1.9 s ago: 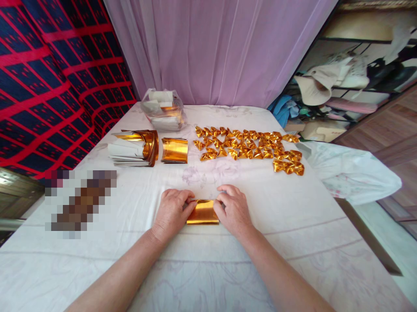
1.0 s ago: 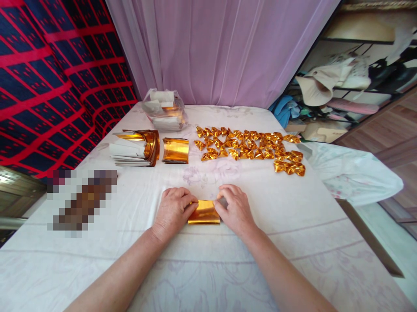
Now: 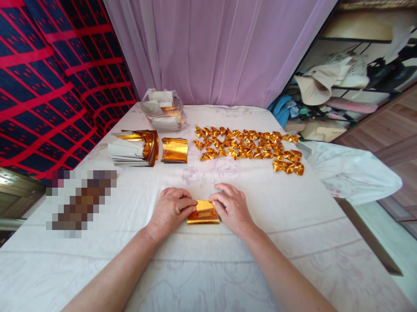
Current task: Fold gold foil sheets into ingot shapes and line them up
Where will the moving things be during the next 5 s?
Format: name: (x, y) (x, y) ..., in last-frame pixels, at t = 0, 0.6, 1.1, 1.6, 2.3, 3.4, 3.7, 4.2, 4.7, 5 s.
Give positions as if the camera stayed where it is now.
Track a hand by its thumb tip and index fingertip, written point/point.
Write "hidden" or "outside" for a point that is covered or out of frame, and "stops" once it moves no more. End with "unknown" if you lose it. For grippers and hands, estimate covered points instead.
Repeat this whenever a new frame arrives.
left hand: (194, 207)/(197, 204) (195, 207)/(198, 205) (195, 206)/(199, 206) (194, 210)/(197, 206) (197, 218)/(197, 205) (195, 219)/(197, 205) (196, 219)/(197, 205) (197, 220)/(197, 205) (198, 221)/(198, 205) (198, 223)/(197, 205)
right hand: (215, 200)/(210, 202) (216, 200)/(210, 203) (216, 200)/(210, 202) (217, 200)/(210, 202) (212, 203)/(210, 201) (224, 198)/(215, 196) (212, 217)/(204, 215) (212, 216)/(207, 212) stops

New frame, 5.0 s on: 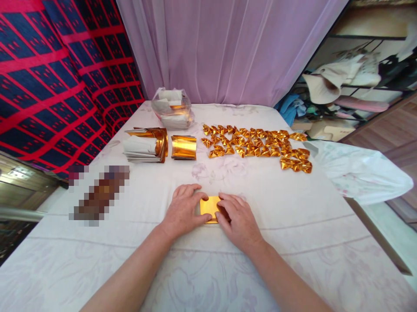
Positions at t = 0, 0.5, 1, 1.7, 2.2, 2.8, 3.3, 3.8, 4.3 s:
left hand: (208, 217)/(207, 200) (208, 217)/(207, 201) (209, 216)/(207, 201) (204, 204)/(206, 200) (202, 199)/(203, 198) (199, 196)/(200, 197) stops
right hand: (219, 212)/(216, 207) (220, 215)/(216, 208) (219, 217)/(217, 206) (220, 201)/(218, 194) (222, 201)/(221, 203) (223, 196)/(221, 202) (223, 194)/(222, 202) (222, 195)/(219, 202) (220, 197)/(217, 201)

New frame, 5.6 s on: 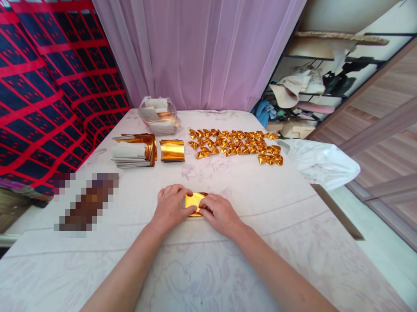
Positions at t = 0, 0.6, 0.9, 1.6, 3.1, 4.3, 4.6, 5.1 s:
left hand: (193, 207)/(191, 196) (193, 213)/(192, 196) (193, 213)/(192, 197) (191, 211)/(192, 196) (196, 214)/(193, 196) (186, 215)/(192, 195) (187, 207)/(192, 195) (190, 215)/(191, 196)
right hand: (202, 209)/(200, 210) (204, 212)/(206, 212) (216, 212)/(216, 213) (192, 202)/(191, 184) (208, 234)/(202, 213) (204, 220)/(204, 198) (205, 218)/(204, 198) (206, 215)/(204, 199)

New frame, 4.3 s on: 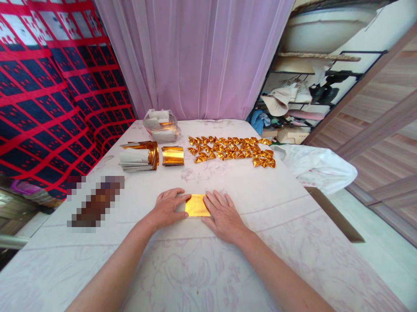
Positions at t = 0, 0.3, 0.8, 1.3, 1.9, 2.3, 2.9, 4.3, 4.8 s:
left hand: (185, 214)/(191, 196) (186, 206)/(191, 197) (189, 215)/(190, 197) (188, 216)/(190, 198) (189, 215)/(191, 197) (189, 215)/(191, 197) (191, 215)/(191, 198) (192, 214)/(190, 198) (192, 221)/(191, 199)
right hand: (201, 218)/(202, 198) (202, 217)/(202, 199) (204, 215)/(202, 200) (208, 212)/(205, 200) (202, 236)/(194, 216) (211, 236)/(204, 218) (201, 217)/(198, 200) (199, 218)/(195, 204) (202, 218)/(199, 202)

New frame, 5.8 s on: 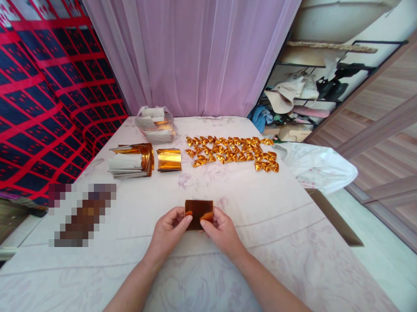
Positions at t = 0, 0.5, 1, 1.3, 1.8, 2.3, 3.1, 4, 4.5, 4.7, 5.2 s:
gold foil sheet: (199, 214) (197, 222) (199, 229) (199, 223) (196, 223) (196, 220) (193, 219) (194, 219) stops
left hand: (191, 216)/(191, 215) (192, 218)/(191, 221) (192, 221)/(192, 222) (187, 217)/(185, 221) (182, 214)/(182, 217) (186, 211)/(185, 210) (185, 226)/(188, 210) (184, 230)/(188, 211) (184, 231)/(188, 212) (190, 229)/(189, 211) (190, 229)/(188, 210)
right hand: (200, 222)/(201, 218) (203, 224)/(200, 217) (201, 211)/(201, 216) (205, 210)/(207, 213) (207, 211)/(205, 215) (208, 208)/(209, 213) (200, 216)/(200, 215) (192, 229)/(199, 214) (208, 229)/(199, 215) (208, 228)/(198, 215) (201, 229)/(199, 214)

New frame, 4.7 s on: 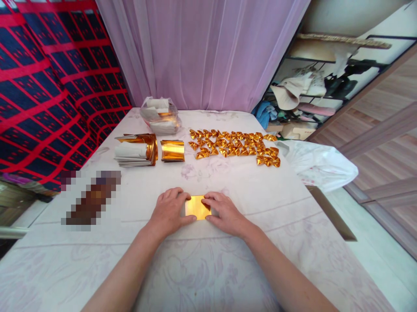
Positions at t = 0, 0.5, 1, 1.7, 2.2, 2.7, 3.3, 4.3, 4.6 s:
left hand: (192, 216)/(190, 200) (191, 217)/(190, 199) (186, 218)/(190, 200) (190, 219)/(190, 200) (186, 221)/(190, 200) (193, 217)/(190, 200) (186, 218)/(193, 215) (190, 212)/(191, 215) (190, 212)/(189, 212)
right hand: (208, 216)/(200, 204) (202, 217)/(201, 203) (213, 217)/(202, 206) (207, 214)/(205, 214) (213, 213)/(206, 213) (212, 213)/(206, 213) (212, 216)/(206, 211) (209, 212)/(206, 212) (209, 207)/(209, 212)

